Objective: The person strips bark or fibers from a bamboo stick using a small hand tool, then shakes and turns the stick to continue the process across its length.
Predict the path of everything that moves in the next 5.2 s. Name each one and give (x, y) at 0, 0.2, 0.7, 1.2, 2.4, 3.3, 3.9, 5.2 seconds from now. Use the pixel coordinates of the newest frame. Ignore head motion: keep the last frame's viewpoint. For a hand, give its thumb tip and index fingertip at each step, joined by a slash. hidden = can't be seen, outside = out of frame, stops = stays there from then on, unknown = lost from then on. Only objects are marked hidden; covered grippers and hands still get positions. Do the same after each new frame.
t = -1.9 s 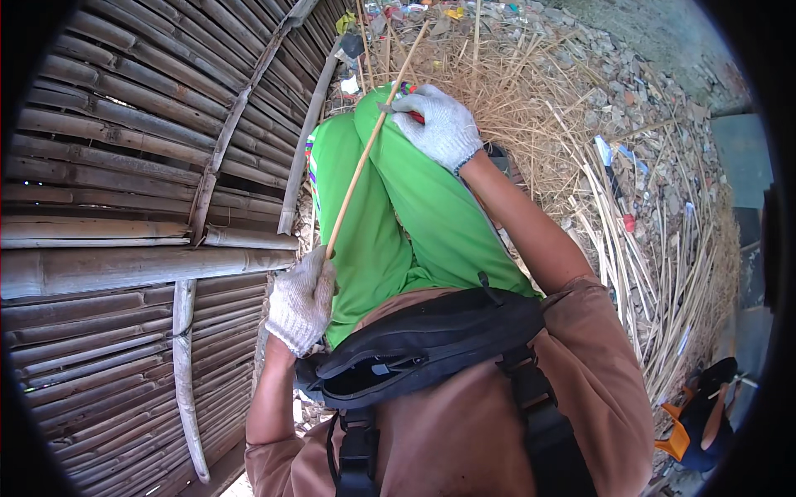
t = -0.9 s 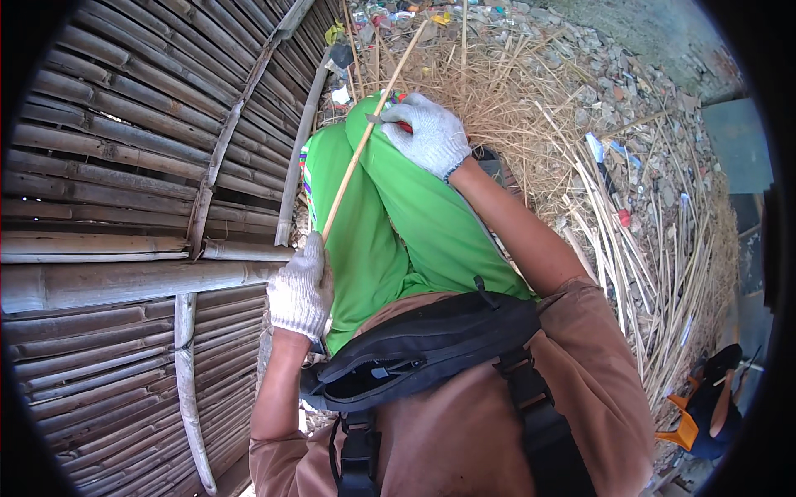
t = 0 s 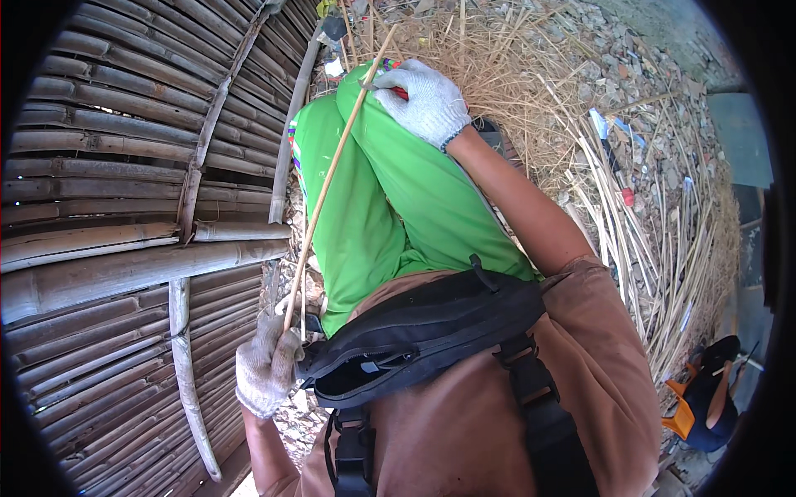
thin bamboo stick: (330, 176) (319, 197) (350, 116) (347, 136) (342, 143) (308, 222) (338, 150) (322, 192)
left hand: (288, 333)/(288, 317) (274, 364)/(291, 365) (321, 227)/(321, 217) (313, 269)/(303, 245) (310, 281)/(310, 278) (263, 390)/(264, 378) (301, 294)/(300, 284) (276, 355)/(288, 354)

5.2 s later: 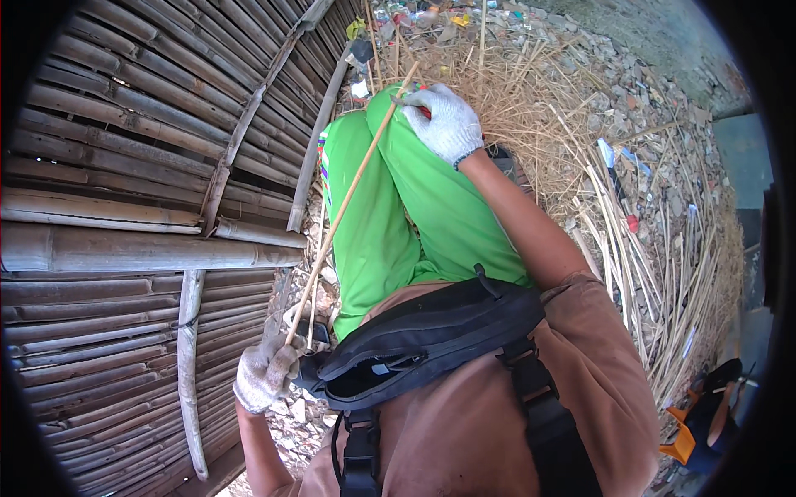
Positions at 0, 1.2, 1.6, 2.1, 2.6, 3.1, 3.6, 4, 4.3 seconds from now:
thin bamboo stick: (347, 199) (331, 221) (338, 203) (345, 191) (328, 213) (363, 152) (346, 182) (328, 211) (329, 208)
left hand: (288, 348)/(298, 350) (271, 384)/(280, 383) (279, 349)/(282, 348) (281, 331)/(280, 325) (264, 366)/(262, 353) (311, 278)/(305, 263) (286, 327)/(283, 309) (267, 368)/(261, 355) (273, 357)/(268, 348)

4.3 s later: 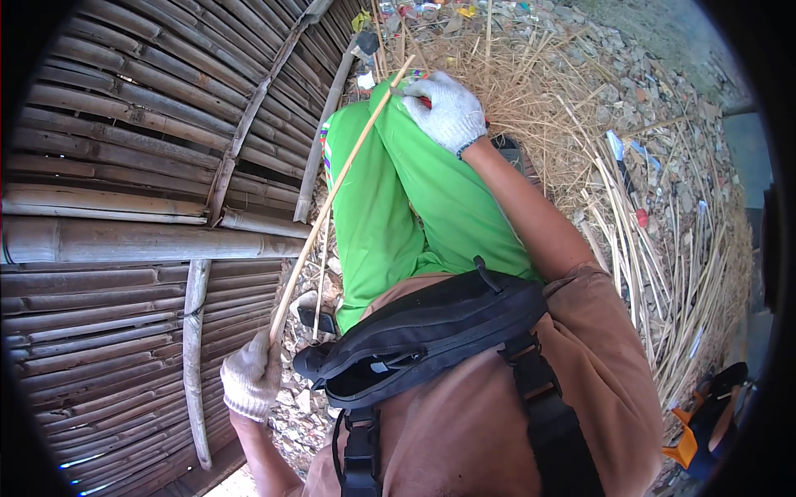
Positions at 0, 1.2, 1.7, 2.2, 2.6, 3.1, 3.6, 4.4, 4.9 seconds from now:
thin bamboo stick: (331, 198) (327, 208) (325, 203) (357, 148) (350, 169) (325, 207) (361, 144) (335, 188) (342, 180)
left hand: (274, 346)/(269, 337) (263, 360)/(261, 353) (269, 357)/(267, 349) (303, 275)/(301, 262) (290, 310)/(287, 293) (264, 361)/(259, 345) (304, 270)/(300, 256) (268, 340)/(260, 319) (285, 320)/(280, 300)

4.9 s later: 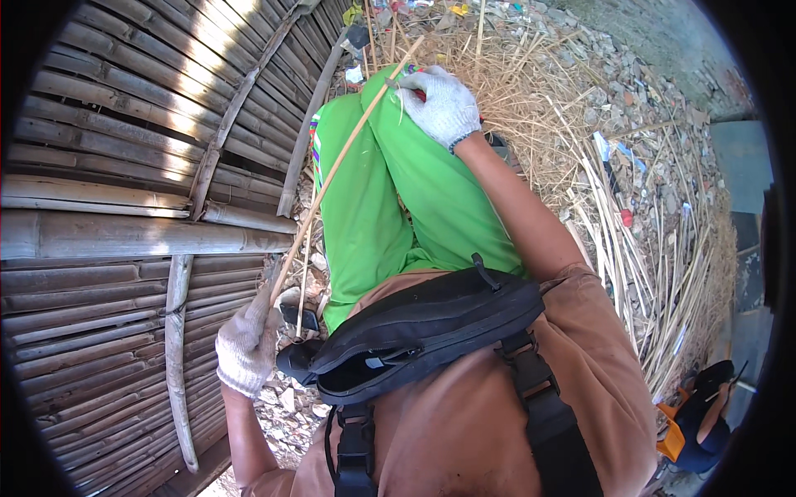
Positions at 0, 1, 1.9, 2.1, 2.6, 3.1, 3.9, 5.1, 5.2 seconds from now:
thin bamboo stick: (333, 171) (326, 178) (361, 122) (354, 133) (317, 182) (351, 134) (329, 166) (352, 137) (342, 150)
left hand: (272, 317)/(267, 296) (258, 324)/(254, 300) (300, 235)/(298, 216) (290, 259)/(287, 239) (247, 350)/(234, 311) (287, 256)/(283, 228) (255, 322)/(246, 284) (283, 262)/(285, 240) (275, 282)/(274, 260)

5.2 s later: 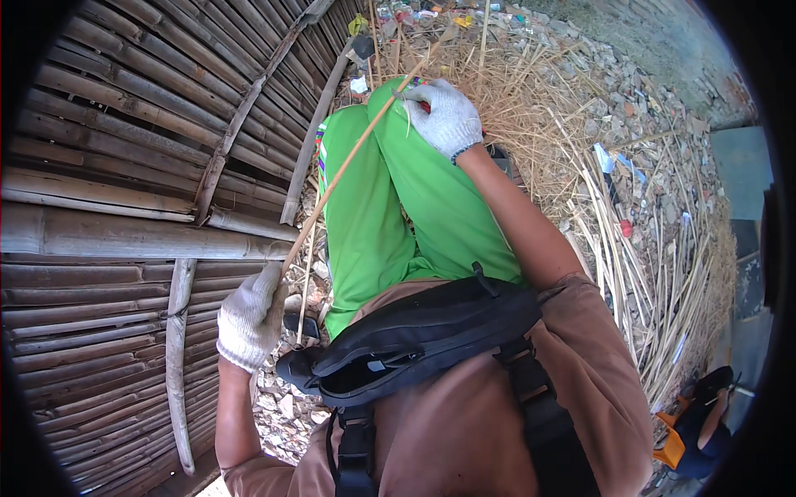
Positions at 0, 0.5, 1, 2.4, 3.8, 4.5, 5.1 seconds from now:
thin bamboo stick: (347, 160) (341, 179) (372, 129) (375, 122) (376, 127) (339, 196) (343, 185)
left hand: (279, 289)/(278, 267) (273, 316)/(273, 295) (317, 231)/(318, 215) (319, 218)/(323, 192) (324, 224)/(331, 206) (275, 355)/(271, 330) (280, 325)/(290, 331)

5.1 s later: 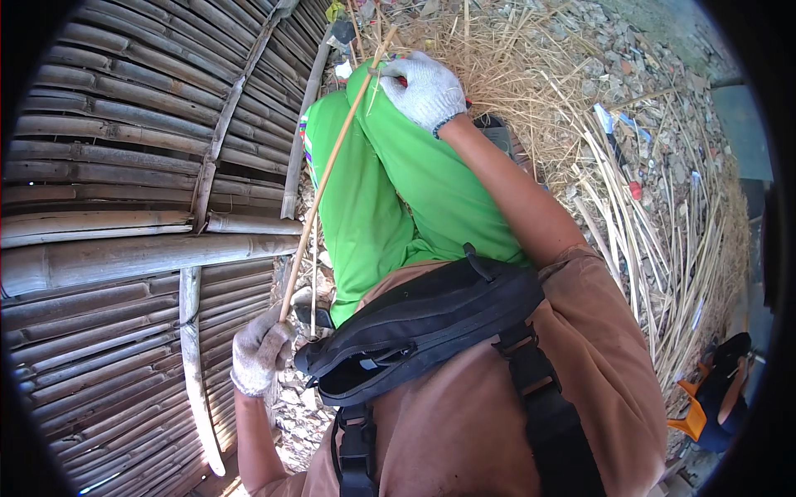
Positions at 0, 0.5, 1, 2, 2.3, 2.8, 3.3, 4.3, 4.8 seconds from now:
thin bamboo stick: (327, 174) (360, 93) (330, 169) (363, 85) (339, 133) (329, 161) (363, 81) (317, 177) (347, 119)
left hand: (281, 323)/(292, 328) (324, 181)/(323, 166) (286, 326)/(283, 302) (326, 164)/(328, 143) (293, 260)/(293, 229) (279, 311)/(277, 284) (328, 161)/(329, 138) (266, 352)/(256, 320) (308, 238)/(311, 225)

